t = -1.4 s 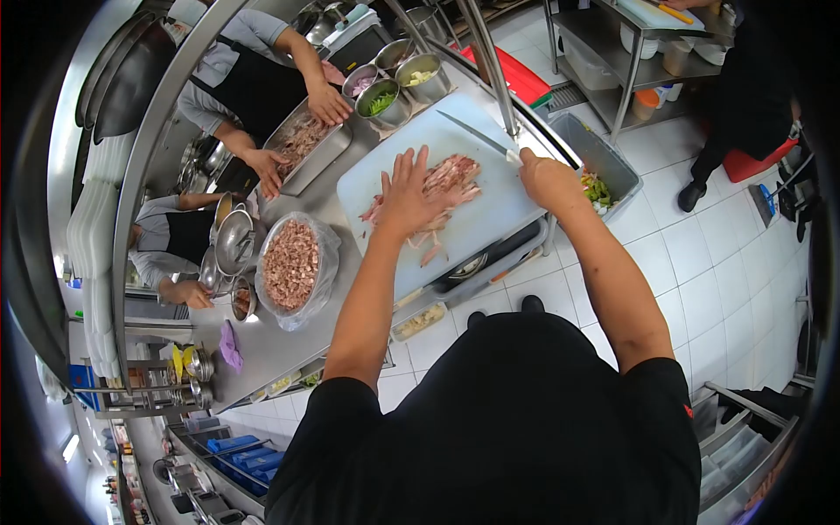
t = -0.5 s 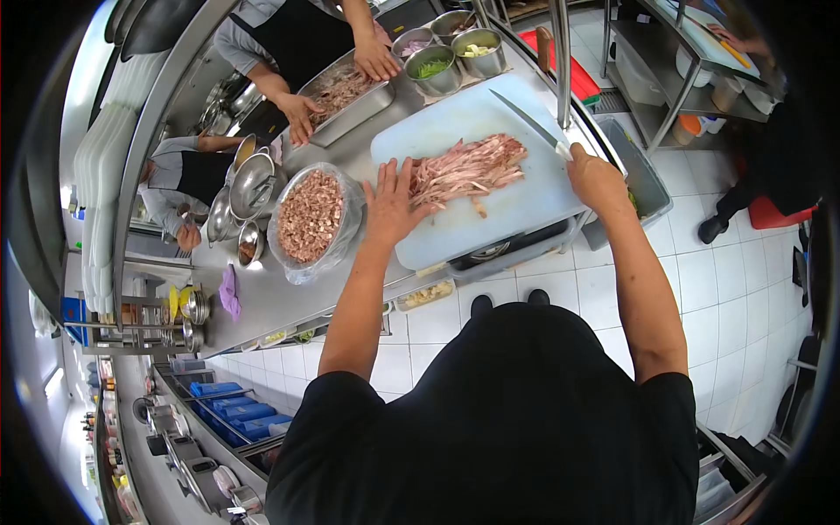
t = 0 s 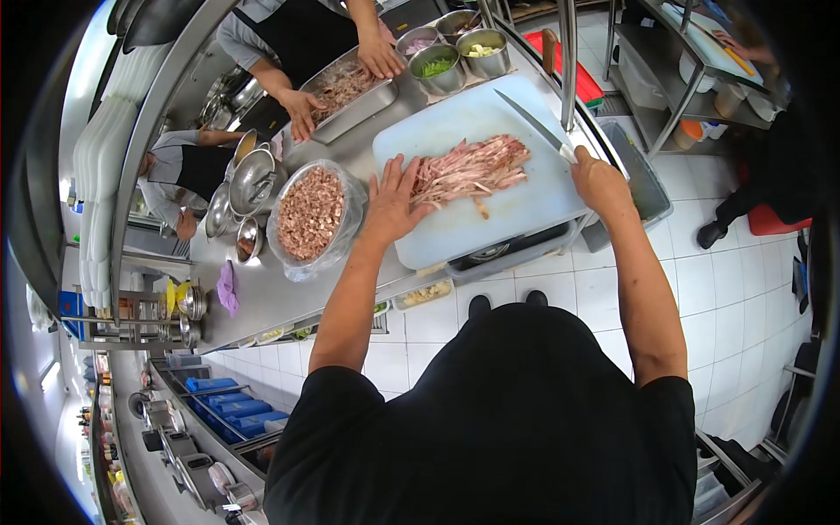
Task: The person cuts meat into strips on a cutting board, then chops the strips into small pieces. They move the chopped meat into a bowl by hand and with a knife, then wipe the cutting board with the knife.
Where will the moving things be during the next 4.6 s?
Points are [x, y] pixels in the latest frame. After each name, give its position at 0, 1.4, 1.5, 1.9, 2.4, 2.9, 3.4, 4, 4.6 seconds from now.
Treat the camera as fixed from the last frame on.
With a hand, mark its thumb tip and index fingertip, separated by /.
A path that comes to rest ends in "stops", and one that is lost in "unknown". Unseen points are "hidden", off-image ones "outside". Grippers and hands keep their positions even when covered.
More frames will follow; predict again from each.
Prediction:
left hand: [436, 214]/[418, 160] [429, 172]/[416, 159] [426, 172]/[415, 160] [411, 167]/[412, 164] [399, 170]/[409, 164] [412, 176]/[420, 170] [425, 176]/[421, 165] [415, 169]/[413, 163] [399, 183]/[399, 175]

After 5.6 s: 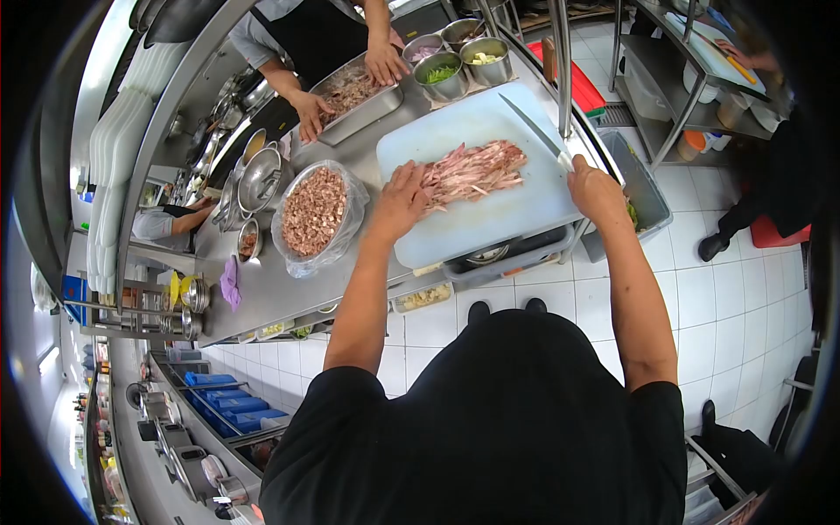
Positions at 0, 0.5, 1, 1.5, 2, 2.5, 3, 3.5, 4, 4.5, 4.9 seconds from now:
bunch of raw meat strips: [469, 173] [465, 174] [469, 174] [468, 174] [470, 175] [467, 172] [465, 169] [467, 173] [463, 173] [462, 174] [447, 178]
left hand: [425, 194]/[422, 169] [415, 194]/[413, 182] [437, 166]/[435, 162] [439, 166]/[437, 161] [463, 158]/[468, 150] [496, 173]/[485, 142] [508, 186]/[491, 134] [437, 155]/[425, 140] [422, 207]/[418, 184] [423, 190]/[413, 175] [517, 179]/[493, 129]

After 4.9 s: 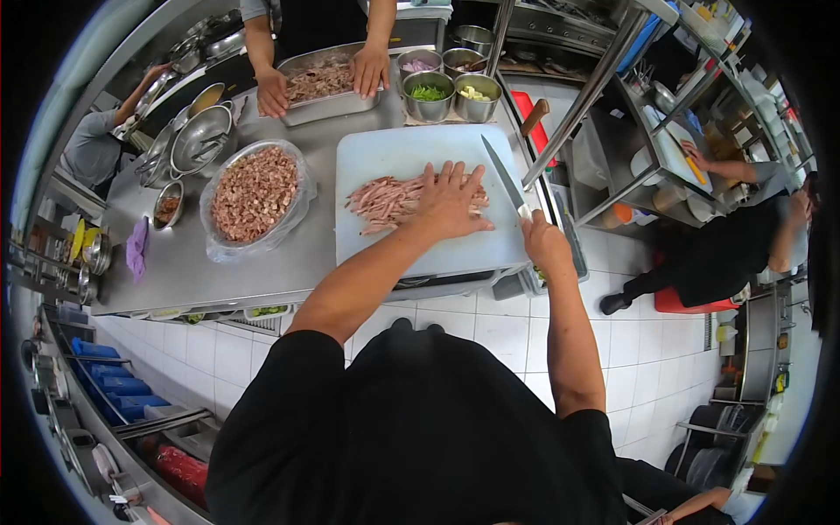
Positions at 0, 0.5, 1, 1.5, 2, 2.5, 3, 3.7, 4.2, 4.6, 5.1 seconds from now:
large kitchen knife: [514, 194] [502, 204] [499, 208] [489, 198] [485, 170] [491, 202] [472, 170] [465, 172] [477, 187] stops
left hand: [481, 219]/[474, 167] [470, 215]/[472, 177] [475, 200]/[475, 191] [476, 196]/[474, 190] [472, 190]/[470, 184] [469, 193]/[467, 187] [466, 191]/[465, 184] [459, 190]/[458, 187] [455, 188]/[453, 185] [460, 201]/[461, 177] [436, 175]/[432, 164]
right hand: [524, 222]/[536, 224] [513, 230]/[522, 225] [506, 232]/[516, 230] [498, 221]/[510, 218] [493, 201]/[506, 198] [495, 222]/[507, 217] [482, 202]/[494, 203] [473, 206]/[488, 206] [479, 212]/[495, 212] [482, 211]/[491, 220] [486, 212]/[500, 213]

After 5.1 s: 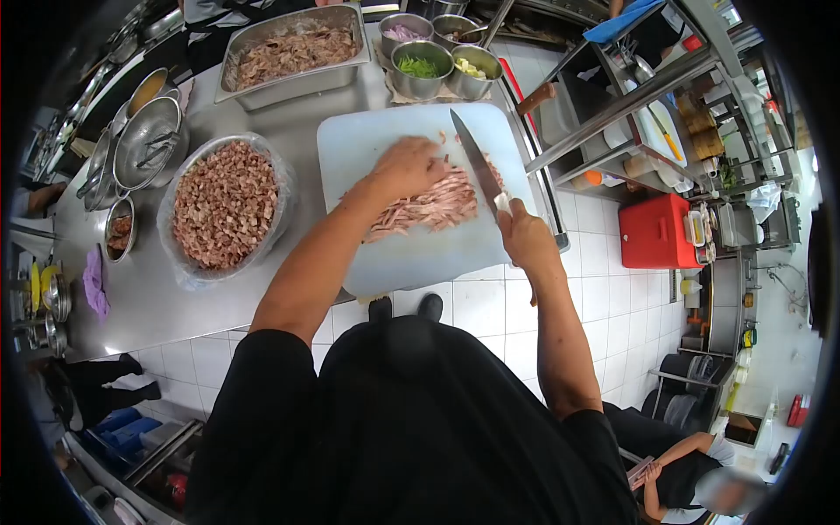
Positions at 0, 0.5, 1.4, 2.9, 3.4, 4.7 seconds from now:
large kitchen knife: [491, 185] [491, 211] [468, 173] [462, 186] [469, 183] [472, 194]
bunch of raw meat strips: [417, 202] [424, 202] [405, 196] [398, 196] [401, 194] [408, 201]
left hand: [443, 169]/[435, 154] [443, 167]/[444, 160] [460, 196]/[461, 187] [451, 201]/[454, 188] [449, 205]/[454, 192] [438, 225]/[439, 170]
right hand: [504, 214]/[514, 212] [504, 237]/[515, 239] [485, 203]/[494, 202] [475, 219]/[485, 220] [482, 212]/[491, 205] [486, 225]/[497, 217]

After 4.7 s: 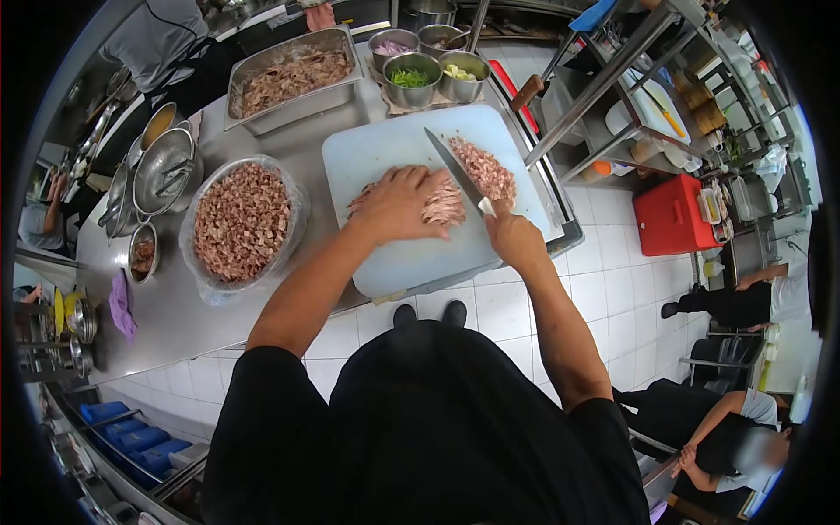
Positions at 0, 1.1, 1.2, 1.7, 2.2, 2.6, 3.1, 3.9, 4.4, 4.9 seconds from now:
large kitchen knife: [472, 190] [479, 203] [463, 190] [463, 195] [455, 194] [466, 204] [454, 201] [469, 186] stops
bunch of raw meat strips: [411, 202] [405, 196] [404, 197] [399, 198] [395, 198] [392, 199] [390, 198] [399, 203] stops
left hand: [442, 222]/[437, 170] [446, 193]/[447, 185] [446, 192]/[447, 185] [441, 190]/[440, 183] [437, 191]/[436, 183] [434, 192]/[433, 184] [430, 193]/[430, 184] [393, 151]/[369, 164] [402, 185]/[395, 177] [395, 167]/[406, 167]
right hand: [489, 218]/[499, 210] [493, 230]/[504, 222] [476, 217]/[488, 210] [479, 223]/[491, 218] [477, 221]/[483, 221] [478, 230]/[489, 224] [468, 227]/[480, 224] [480, 213]/[493, 212] stops

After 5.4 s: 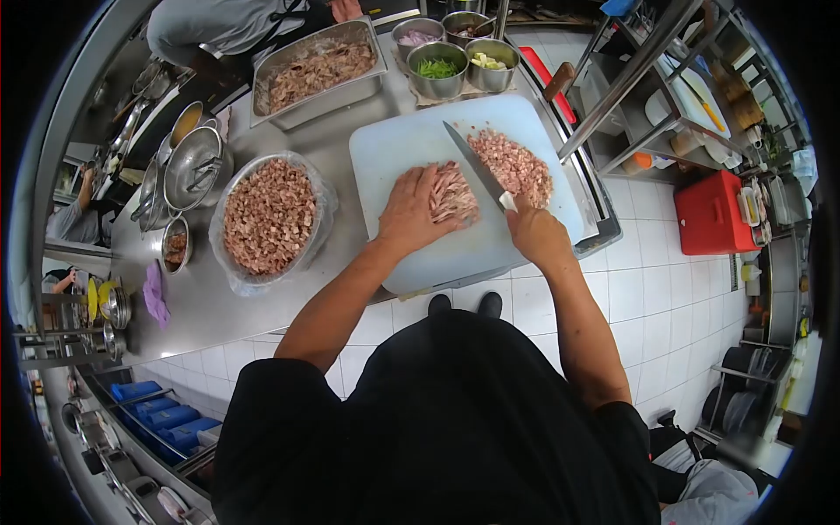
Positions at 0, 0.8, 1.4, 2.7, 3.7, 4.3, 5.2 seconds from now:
large kitchen knife: [493, 185] [501, 189] [501, 191] [496, 174] [480, 174] [484, 180] [479, 201]
left hand: [459, 221]/[433, 164] [415, 185]/[424, 171] [422, 151]/[424, 157] [467, 169]/[469, 160] [468, 194]/[471, 183] [466, 200]/[464, 187] [456, 200]/[458, 188]
right hand: [511, 214]/[522, 206] [516, 221]/[526, 215] [515, 222]/[526, 215] [514, 205]/[524, 199] [499, 203]/[510, 202] [504, 222]/[507, 215] [492, 230]/[507, 222]

